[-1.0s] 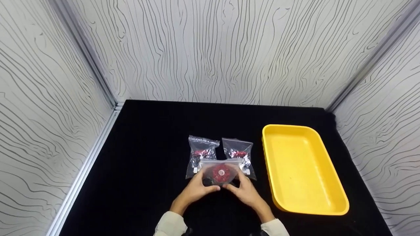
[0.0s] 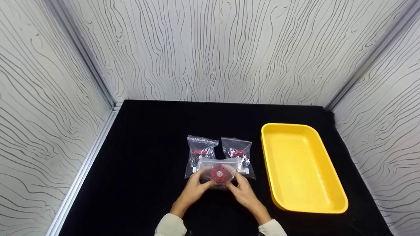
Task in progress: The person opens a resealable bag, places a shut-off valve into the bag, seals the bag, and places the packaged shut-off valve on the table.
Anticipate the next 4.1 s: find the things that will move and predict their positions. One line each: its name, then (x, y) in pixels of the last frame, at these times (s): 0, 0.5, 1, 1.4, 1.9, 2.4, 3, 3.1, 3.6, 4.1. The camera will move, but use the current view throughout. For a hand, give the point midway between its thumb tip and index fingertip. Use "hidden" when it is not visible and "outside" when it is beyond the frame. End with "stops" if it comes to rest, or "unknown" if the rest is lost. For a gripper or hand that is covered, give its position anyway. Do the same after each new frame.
clear zip bag containing a red-handled valve: (219, 174) (215, 173) (210, 168) (205, 164) (197, 159) (190, 157) (180, 153) (178, 152) (171, 153) (168, 154)
left hand: (220, 180) (215, 178) (210, 172) (204, 169) (196, 166) (190, 162) (179, 158) (178, 157) (173, 156) (170, 156)
right hand: (229, 179) (224, 178) (219, 174) (215, 171) (208, 169) (201, 167) (193, 164) (193, 164) (188, 163) (184, 164)

